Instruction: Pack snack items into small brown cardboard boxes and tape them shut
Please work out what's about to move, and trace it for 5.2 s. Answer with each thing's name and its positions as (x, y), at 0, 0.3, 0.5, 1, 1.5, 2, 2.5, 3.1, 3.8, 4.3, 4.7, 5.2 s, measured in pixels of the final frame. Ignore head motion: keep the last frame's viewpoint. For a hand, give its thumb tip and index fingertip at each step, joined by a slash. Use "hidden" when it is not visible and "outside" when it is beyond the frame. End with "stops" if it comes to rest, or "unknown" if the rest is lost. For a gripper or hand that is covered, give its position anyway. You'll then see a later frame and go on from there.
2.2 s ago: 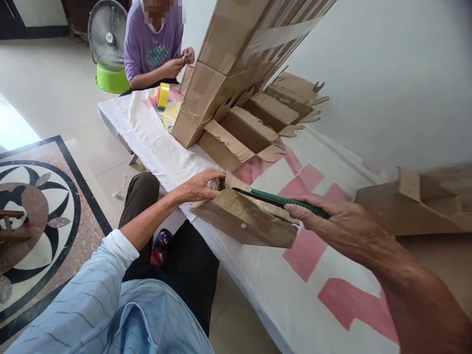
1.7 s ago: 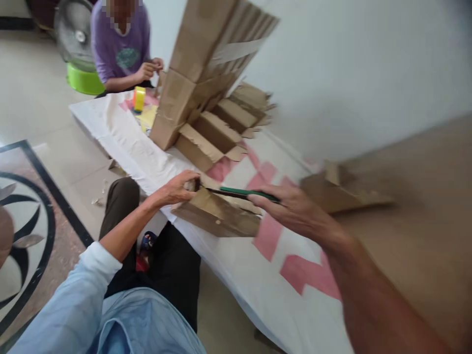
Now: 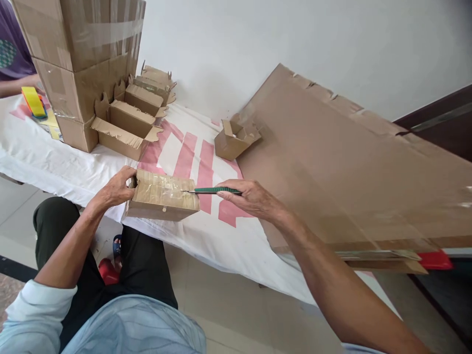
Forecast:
green utility knife: (212, 191) (231, 197) (224, 212) (224, 202) (196, 186) (190, 181) (187, 181) (183, 180) (242, 192) (218, 213) (243, 223) (243, 223)
left hand: (139, 190)/(139, 186) (138, 192)/(141, 185) (138, 192)/(143, 186) (141, 193)/(149, 182) (142, 194)/(151, 188) (140, 194)/(152, 187) (143, 196)/(152, 186) (142, 194)/(151, 187) (144, 191)/(149, 185) (139, 190)/(148, 165) (142, 187)/(144, 167) (150, 174)/(154, 159)
right hand: (217, 194)/(214, 197) (232, 201)/(230, 202) (225, 217)/(222, 218) (222, 205)/(219, 205) (197, 190)/(191, 193) (192, 185)/(188, 188) (189, 184)/(186, 190) (183, 184)/(181, 191) (244, 201)/(238, 197) (209, 216)/(209, 210) (188, 204)/(189, 199) (180, 227)/(183, 210)

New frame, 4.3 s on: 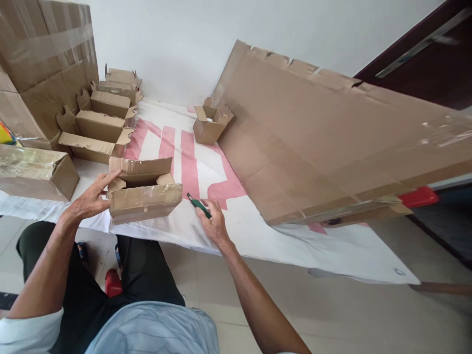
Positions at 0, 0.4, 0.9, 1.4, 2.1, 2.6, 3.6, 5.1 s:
small brown cardboard box: (145, 195) (143, 194) (143, 198) (143, 201) (143, 203) (145, 210) (142, 200) (140, 191)
green utility knife: (199, 206) (212, 218) stops
green and white snack packs: hidden hidden (142, 206) (142, 206) (142, 206) (142, 206) hidden (136, 172)
left hand: (119, 200)/(124, 173) (121, 197)/(122, 175) (125, 182)/(127, 166) (120, 181)/(121, 176) (129, 203)/(124, 182) (126, 206)/(124, 178) (120, 205)/(121, 181) (143, 188)/(142, 178)
right hand: (198, 209)/(197, 202) (169, 203)/(171, 198) (167, 227)/(167, 209) (166, 219)/(167, 208) (152, 221)/(152, 211) (161, 223)/(163, 218) unknown

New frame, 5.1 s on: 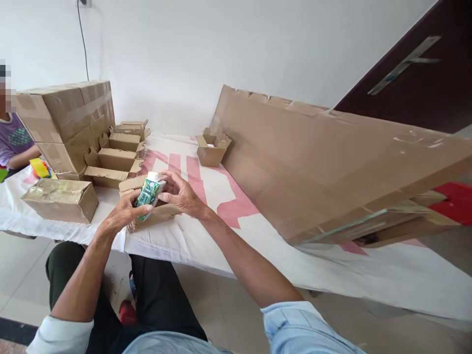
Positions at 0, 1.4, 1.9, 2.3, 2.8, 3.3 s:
green and white snack packs: (150, 192) (147, 180) (146, 178) (147, 171) (151, 163) (154, 172)
left hand: (156, 205)/(155, 198) (152, 195)/(151, 183) (151, 193)/(150, 180) (153, 190)/(152, 174) (156, 186)/(156, 165) (160, 195)/(155, 169)
right hand: (155, 198)/(153, 177) (142, 187)/(141, 174) (142, 186)/(140, 173) (145, 182)/(145, 165) (149, 175)/(152, 155) (155, 188)/(156, 165)

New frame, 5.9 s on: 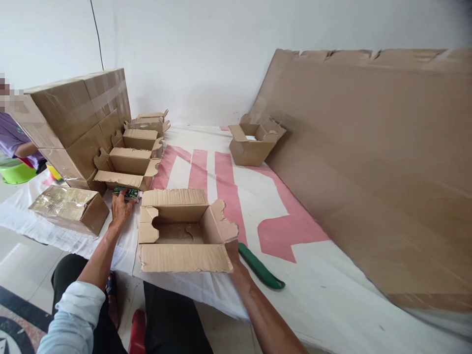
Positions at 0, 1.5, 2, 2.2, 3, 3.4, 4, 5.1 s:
small brown cardboard box: hidden hidden hidden (178, 238) (140, 187) (129, 178) (122, 184) (122, 184)
green and white snack packs: (127, 194) (136, 174) (129, 181) (129, 181) hidden hidden hidden hidden
small brown cardboard box with shiny tape: (70, 209) (70, 209) (70, 209) (70, 209) (70, 209) (70, 209) hidden (146, 240)
left hand: (133, 199)/(127, 190) (142, 178)/(136, 171) (139, 192)/(141, 190) (146, 223)/(142, 197) (118, 193)/(120, 191) (108, 187)/(107, 182) unknown

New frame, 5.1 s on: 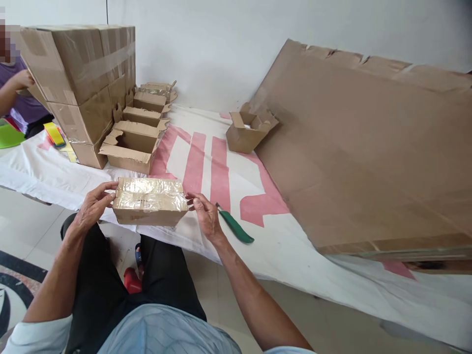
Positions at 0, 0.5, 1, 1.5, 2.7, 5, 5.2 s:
small brown cardboard box with shiny tape: (150, 201) (152, 196) (151, 189) (151, 188) (151, 198) stops
crumpled scrap of clear tape: hidden hidden (177, 220) (173, 222) (167, 233) hidden hidden
left hand: (118, 192)/(121, 185) (131, 187)/(132, 175) (131, 169)/(133, 168) (130, 165)/(132, 168) (157, 234)/(159, 225) (66, 154)/(66, 157) (100, 178)/(102, 181)
right hand: (193, 198)/(185, 195) (185, 211)/(181, 205) (175, 219)/(174, 212) (172, 216)/(173, 220) (168, 225)/(156, 221) (191, 233)/(189, 232) (190, 231)/(189, 230)

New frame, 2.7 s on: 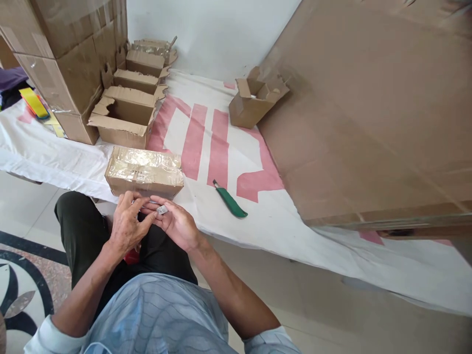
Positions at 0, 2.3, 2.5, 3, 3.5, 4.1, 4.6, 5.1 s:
small brown cardboard box with shiny tape: (145, 172) (145, 172) (145, 172) (146, 180) (150, 183) stops
left hand: (151, 211)/(154, 202) (47, 128)/(46, 131) (88, 155)/(91, 158) (113, 173)/(118, 164) (116, 184)/(115, 169) (113, 186)/(114, 188) (111, 191)/(119, 193) (118, 193)/(127, 181)
right hand: (162, 201)/(150, 198) (185, 209)/(183, 209) (184, 207)/(183, 207) (181, 190)/(181, 173) (183, 191)/(183, 177) (184, 196)/(182, 181) (184, 194)/(181, 179) (184, 192)/(179, 179)

